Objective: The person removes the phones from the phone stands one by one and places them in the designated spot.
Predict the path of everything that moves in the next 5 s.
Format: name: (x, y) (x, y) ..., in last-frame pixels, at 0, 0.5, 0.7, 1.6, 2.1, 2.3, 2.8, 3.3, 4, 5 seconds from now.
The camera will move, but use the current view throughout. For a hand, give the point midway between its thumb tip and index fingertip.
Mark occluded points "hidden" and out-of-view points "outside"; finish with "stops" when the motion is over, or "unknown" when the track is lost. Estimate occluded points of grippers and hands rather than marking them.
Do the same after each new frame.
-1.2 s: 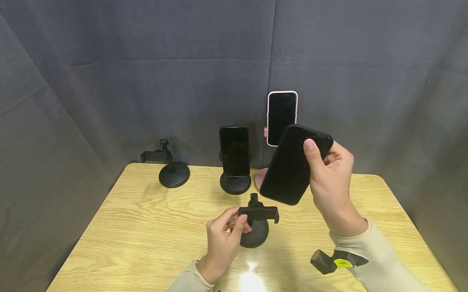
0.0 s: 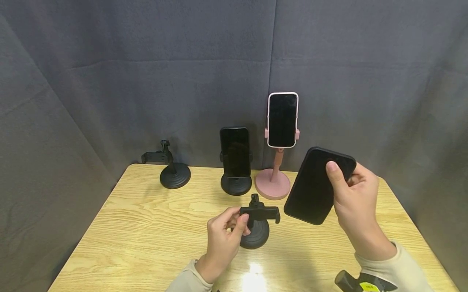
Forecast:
black smartphone: (317, 186) (320, 199) (320, 206) (307, 224) (305, 229) (305, 231) (306, 232) (307, 232) (311, 232) (317, 239)
black phone stand with round base: (256, 225) (255, 225) (255, 225) (255, 224) (255, 224) (255, 224) (252, 223) (244, 221) (228, 215) (211, 201)
left hand: (248, 209) (249, 208) (248, 208) (249, 207) (252, 207) (253, 207) (248, 203) (238, 197) (220, 191) (196, 173)
right hand: (319, 163) (322, 177) (322, 184) (310, 200) (307, 204) (307, 206) (307, 207) (307, 206) (310, 207) (316, 214)

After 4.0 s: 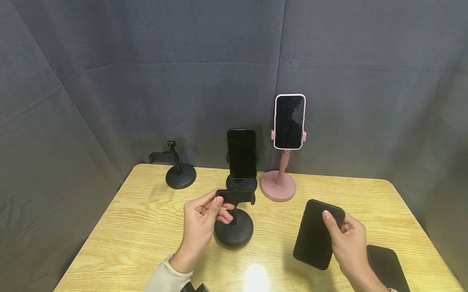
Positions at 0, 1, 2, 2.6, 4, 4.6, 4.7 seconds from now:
black smartphone: (317, 234) (324, 242) (328, 250) (329, 255) (335, 260) (339, 262) hidden
black phone stand with round base: (235, 216) (217, 202) (209, 187) (206, 182) (209, 172) (209, 169) hidden
left hand: (226, 191) (203, 174) (195, 159) (193, 153) (195, 144) (197, 142) unknown
right hand: (317, 209) (323, 217) (324, 225) (324, 228) (328, 232) (332, 235) unknown

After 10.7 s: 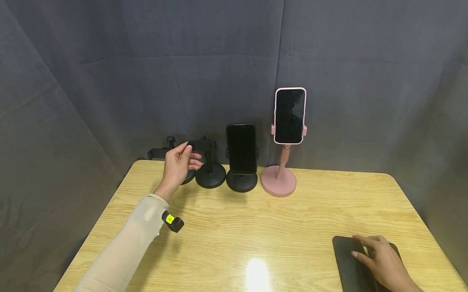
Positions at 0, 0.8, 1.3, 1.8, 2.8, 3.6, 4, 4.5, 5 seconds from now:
left hand: (195, 143) (196, 143) (195, 142) (192, 146) (203, 170) (211, 178) (216, 178) (219, 178) (221, 177)
right hand: (347, 238) (352, 241) (351, 240) (352, 234) (331, 230) (309, 224) (298, 218) (291, 206) (288, 196)

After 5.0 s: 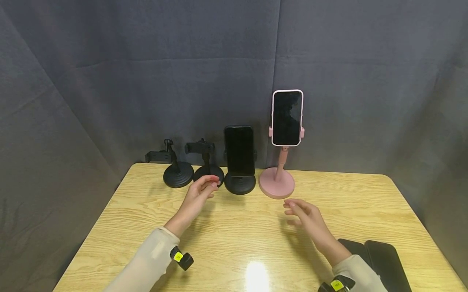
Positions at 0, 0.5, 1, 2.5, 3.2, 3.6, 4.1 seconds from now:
left hand: (220, 179) (222, 174) (223, 172) (229, 158) stops
right hand: (286, 198) (278, 191) (271, 185) (254, 158) stops

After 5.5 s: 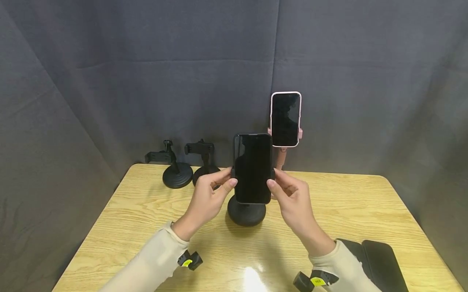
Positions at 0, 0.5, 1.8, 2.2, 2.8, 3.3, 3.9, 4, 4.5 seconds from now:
black smartphone: (253, 169) (257, 180) (260, 198) (261, 202) stops
black phone stand with round base: (247, 208) (250, 219) (253, 232) stops
left hand: (236, 173) (242, 184) (245, 199) (246, 202) stops
right hand: (264, 173) (270, 184) (272, 200) (272, 203) (272, 206) (275, 195) (263, 182) stops

